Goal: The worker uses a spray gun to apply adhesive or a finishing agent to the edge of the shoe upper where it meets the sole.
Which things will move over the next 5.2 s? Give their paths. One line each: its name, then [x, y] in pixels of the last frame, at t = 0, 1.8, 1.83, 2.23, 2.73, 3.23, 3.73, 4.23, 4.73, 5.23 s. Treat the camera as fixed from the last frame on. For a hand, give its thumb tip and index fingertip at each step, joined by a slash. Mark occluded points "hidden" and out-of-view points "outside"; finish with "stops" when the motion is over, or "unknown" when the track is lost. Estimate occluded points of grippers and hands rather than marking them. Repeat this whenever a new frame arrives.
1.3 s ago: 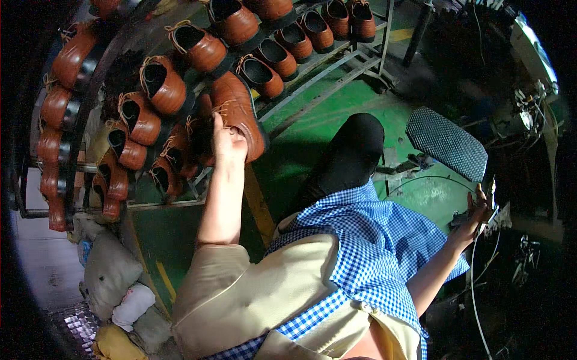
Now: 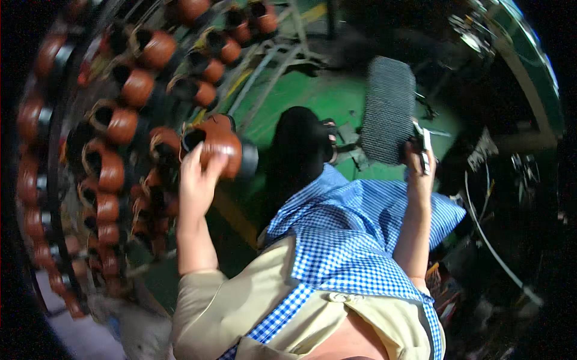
brown leather shoe: [219, 148] [385, 98] [384, 98] [385, 98] [386, 103] [401, 111] [417, 119] [441, 130] [393, 96] [373, 91]
metal spray gun with blue hose: [421, 147] [412, 170] [412, 171] [407, 169] [405, 182] [402, 204] [412, 210] [434, 190] [444, 137] [437, 127]
mesh-covered swivel shoe stand: [389, 110] [358, 106] [357, 106] [357, 104] [356, 110] [359, 114] [368, 111] [389, 105] [350, 107] [337, 107]
left hand: [223, 151]/[220, 142] [332, 158]/[363, 165] [331, 158]/[363, 165] [334, 157]/[361, 164] [335, 164]/[365, 168] [361, 160]/[389, 164] [383, 160]/[422, 158] [433, 138]/[454, 119] [443, 79]/[434, 54] [431, 61]/[417, 36]
right hand: [405, 144]/[411, 130] [402, 169]/[405, 168] [402, 168]/[405, 168] [398, 166]/[402, 170] [395, 183]/[404, 180] [392, 206]/[403, 201] [400, 210]/[413, 206] [425, 185]/[432, 186] [436, 130]/[439, 130] [430, 119]/[431, 123]

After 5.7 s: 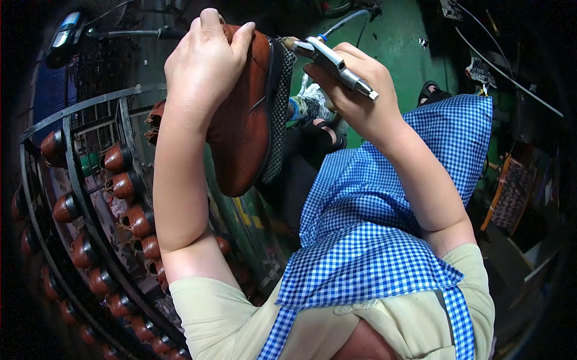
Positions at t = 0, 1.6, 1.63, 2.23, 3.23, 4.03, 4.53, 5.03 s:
brown leather shoe: [243, 112] [240, 111] [240, 112] [236, 117] [239, 129] [244, 129] [253, 130] [277, 126]
metal spray gun with blue hose: [331, 65] [308, 95] [307, 96] [300, 120] [307, 117] [349, 147] [370, 176] [394, 171]
mesh-covered swivel shoe stand: [281, 108] [276, 109] [276, 110] [275, 118] [264, 90] [269, 98] [279, 101] [287, 88]
left hand: [249, 25]/[215, 30] [242, 28]/[209, 34] [241, 28]/[208, 34] [233, 27]/[201, 36] [249, 197]/[260, 179] [269, 194]/[297, 174] [276, 184]/[298, 153] [287, 169]/[314, 119]
right hand: [306, 74]/[313, 69] [294, 102]/[304, 95] [294, 103]/[303, 96] [295, 126]/[302, 118] [295, 127]/[295, 114] [340, 161]/[346, 148] [361, 189]/[369, 172] [380, 183]/[390, 167]

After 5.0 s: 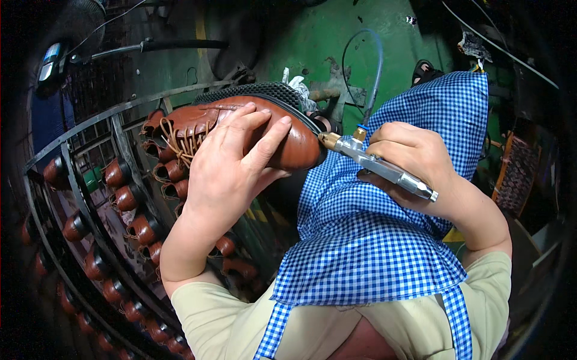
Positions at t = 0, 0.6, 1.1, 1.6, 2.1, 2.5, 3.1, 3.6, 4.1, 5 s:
brown leather shoe: [252, 130] [273, 84] [229, 117] [225, 118] [222, 118] [223, 117] [224, 119] [221, 124] [227, 118] [215, 130]
metal spray gun with blue hose: [377, 164] [366, 111] [303, 50] [287, 69] [286, 92] [287, 109] [286, 139] [290, 164] [351, 80] [312, 112]
mesh-covered swivel shoe stand: [257, 91] [252, 55] [256, 98] [260, 127] [261, 126] [263, 128] [257, 104] [255, 111] [260, 124] [235, 109]
left hand: [270, 170]/[286, 119] [282, 104]/[253, 58] [252, 46]/[212, 46] [232, 40]/[195, 49] [227, 40]/[190, 49] [219, 41]/[189, 52] [207, 41]/[182, 59] [206, 42]/[185, 61] [234, 42]/[200, 42] [195, 132]/[184, 130]
right hand: [364, 177]/[372, 160] [344, 123]/[355, 111] [281, 64]/[296, 62] [270, 81]/[281, 76] [272, 102]/[284, 98] [275, 120]/[285, 113] [274, 147]/[286, 140] [283, 168]/[285, 159] [341, 86]/[351, 81] [317, 120]/[318, 108]

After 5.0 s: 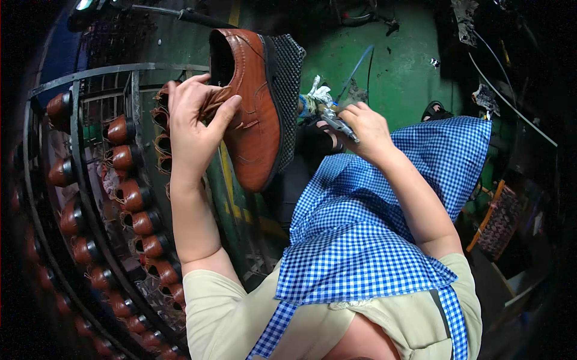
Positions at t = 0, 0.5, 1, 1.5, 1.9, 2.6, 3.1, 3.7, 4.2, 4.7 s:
brown leather shoe: [250, 108] [263, 128] [264, 128] [264, 127] [263, 127] [261, 128] [267, 124] [266, 118] stops
metal spray gun with blue hose: [335, 121] [367, 112] [350, 119] [346, 115] [346, 92] [348, 102] [366, 117] [356, 129] [351, 115] [329, 126]
mesh-covered swivel shoe stand: [288, 90] [306, 58] stops
left hand: [230, 103]/[217, 99] [245, 150]/[230, 146] [247, 157]/[236, 152] [248, 159]/[239, 152] [248, 154]/[234, 150] [247, 157]/[238, 143] [265, 126]/[249, 116] [263, 137]/[251, 124] [262, 143]/[251, 130] [270, 128]/[247, 125]
right hand: [338, 130]/[342, 119] [347, 122]/[356, 115] [332, 130]/[341, 118] [326, 125]/[336, 116] [326, 99]/[330, 98] [345, 110]/[347, 99] [348, 128]/[357, 123] [336, 142]/[345, 133] [333, 127]/[342, 120] [331, 135]/[330, 118]

